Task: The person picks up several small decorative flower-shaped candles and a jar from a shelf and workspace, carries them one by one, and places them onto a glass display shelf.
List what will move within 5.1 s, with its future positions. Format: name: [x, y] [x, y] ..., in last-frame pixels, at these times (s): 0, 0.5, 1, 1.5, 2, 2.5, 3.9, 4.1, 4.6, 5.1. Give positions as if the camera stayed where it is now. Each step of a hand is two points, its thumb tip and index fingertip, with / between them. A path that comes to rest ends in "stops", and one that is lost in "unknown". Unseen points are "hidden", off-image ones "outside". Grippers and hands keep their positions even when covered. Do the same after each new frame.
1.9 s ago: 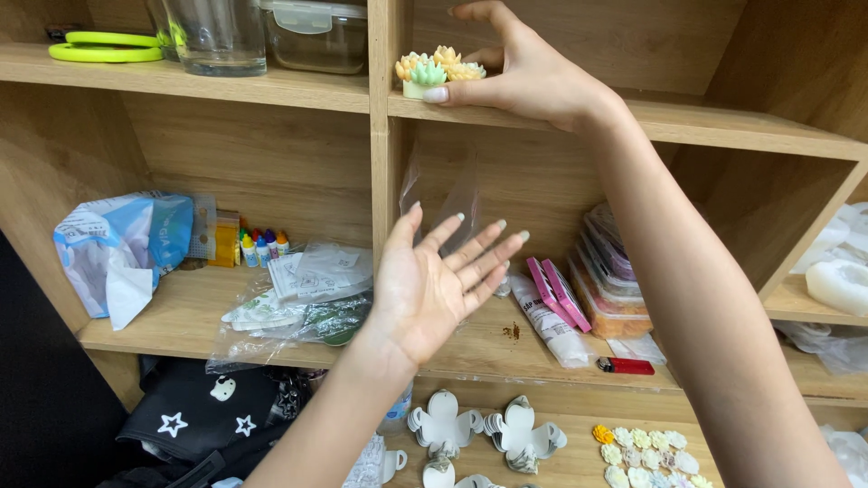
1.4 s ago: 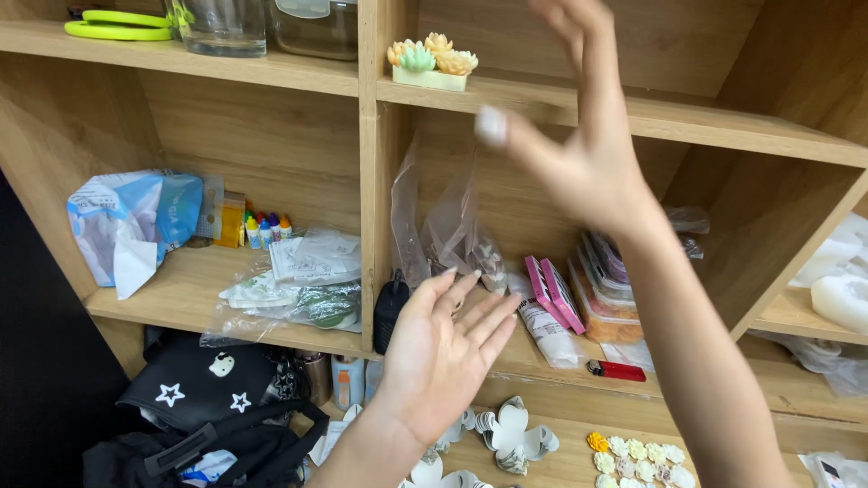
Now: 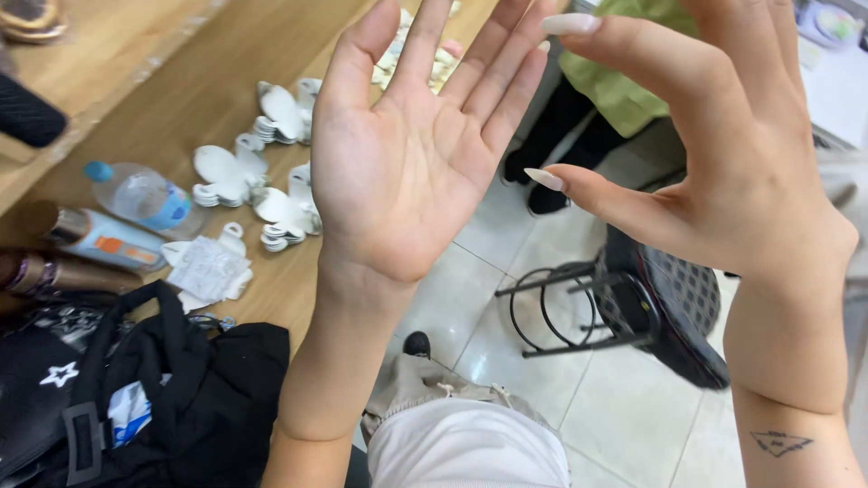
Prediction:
left hand: [382, 7]/outside outside outside outside outside outside outside outside outside outside
right hand: [572, 169]/[615, 43] outside outside outside outside outside outside outside outside outside

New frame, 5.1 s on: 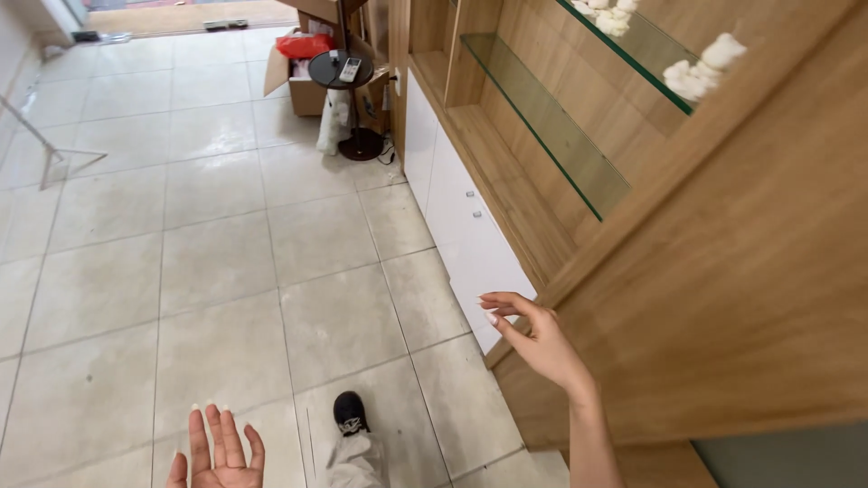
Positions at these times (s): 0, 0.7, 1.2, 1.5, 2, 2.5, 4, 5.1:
round candle with yellow, pink and green flowers: hidden outside outside outside outside outside [500, 10] [471, 243]
left hand: [175, 451]/[189, 413] [328, 113]/[351, 111] [430, 52]/[452, 59] [466, 43]/[486, 51] [490, 20]/[508, 32] [498, 21]/[514, 29] [487, 13]/[499, 40] [484, 221]/[474, 263]
right hand: [493, 315]/[484, 296] [442, 108]/[448, 94] [474, 3]/outside outside outside outside [474, 9]/outside [452, 216]/[460, 192]

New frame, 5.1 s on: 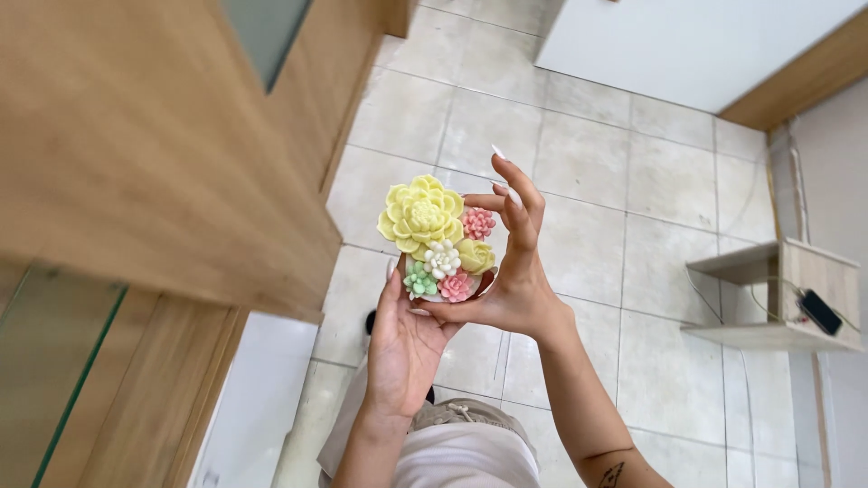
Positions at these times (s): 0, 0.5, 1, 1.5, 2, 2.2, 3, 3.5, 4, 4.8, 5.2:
round candle with yellow, pink and green flowers: [435, 241] outside outside outside outside outside outside outside outside outside outside
left hand: [388, 269]/[427, 240] [424, 16]/[457, 14] outside outside outside outside outside outside outside outside outside
right hand: [420, 304]/[511, 193] [440, 39]/outside outside outside outside outside outside outside outside outside outside

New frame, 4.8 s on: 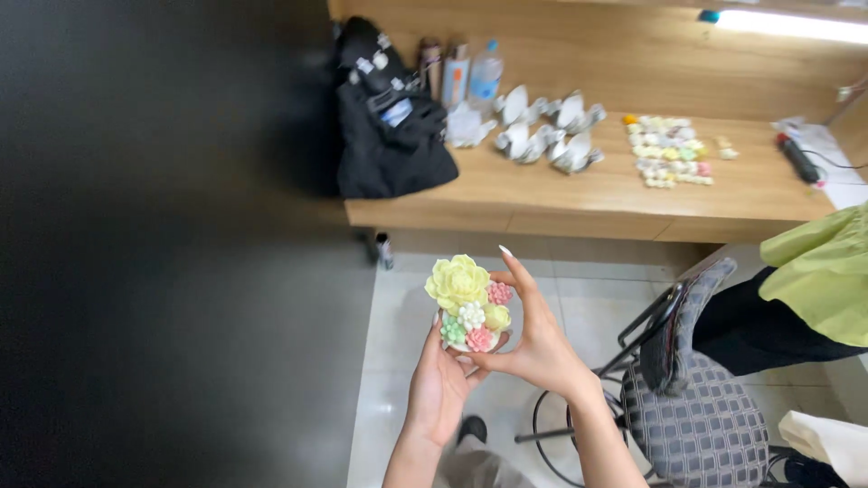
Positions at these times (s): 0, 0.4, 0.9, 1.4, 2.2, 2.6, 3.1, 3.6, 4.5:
round candle with yellow, pink and green flowers: [469, 305] [553, 130] outside outside outside outside outside outside outside
left hand: [436, 318]/[468, 301] [520, 137]/[553, 141] outside outside outside outside outside outside outside
right hand: [474, 356]/[508, 249] [541, 168]/[605, 82] outside outside outside outside outside outside outside

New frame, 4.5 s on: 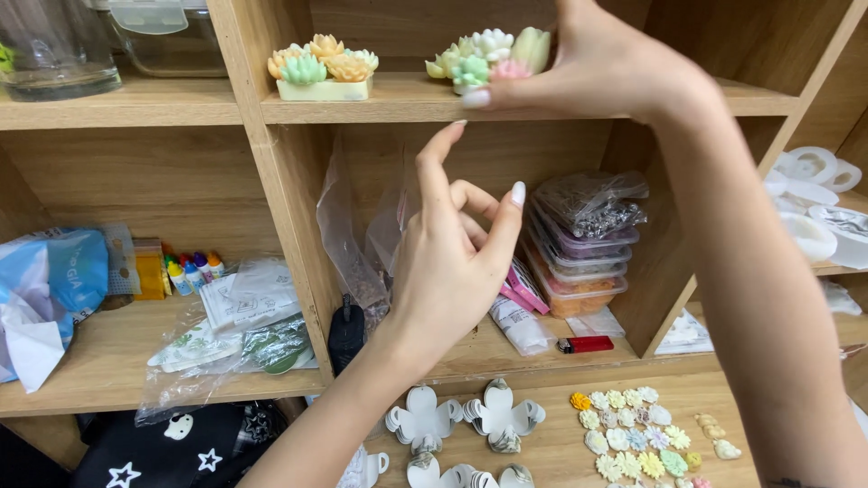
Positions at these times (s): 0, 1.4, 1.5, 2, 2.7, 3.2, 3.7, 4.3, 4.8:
round candle with yellow, pink and green flowers: [491, 65] [472, 68] [473, 67] [450, 68] [439, 70] [442, 68] [445, 69] [441, 70] hidden
left hand: [514, 198]/[452, 125] [496, 185]/[465, 103] [494, 184]/[460, 103] [480, 186]/[439, 105] [473, 190]/[429, 110] [472, 188]/[430, 111] [472, 187]/[430, 109] [462, 355]/[429, 299] outside
right hand: [482, 112]/outside [523, 114]/outside [527, 108]/outside [490, 110]/outside [491, 118]/outside [497, 91]/[496, 4] [494, 93]/[482, 30] [598, 172]/[659, 67] outside

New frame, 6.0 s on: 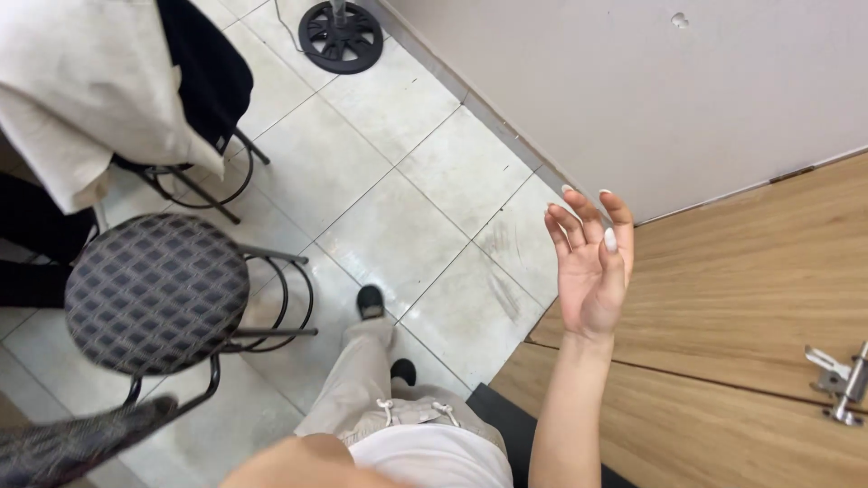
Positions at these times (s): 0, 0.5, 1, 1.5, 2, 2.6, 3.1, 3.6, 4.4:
right hand: [603, 238]/[600, 192] outside outside outside outside outside outside outside outside

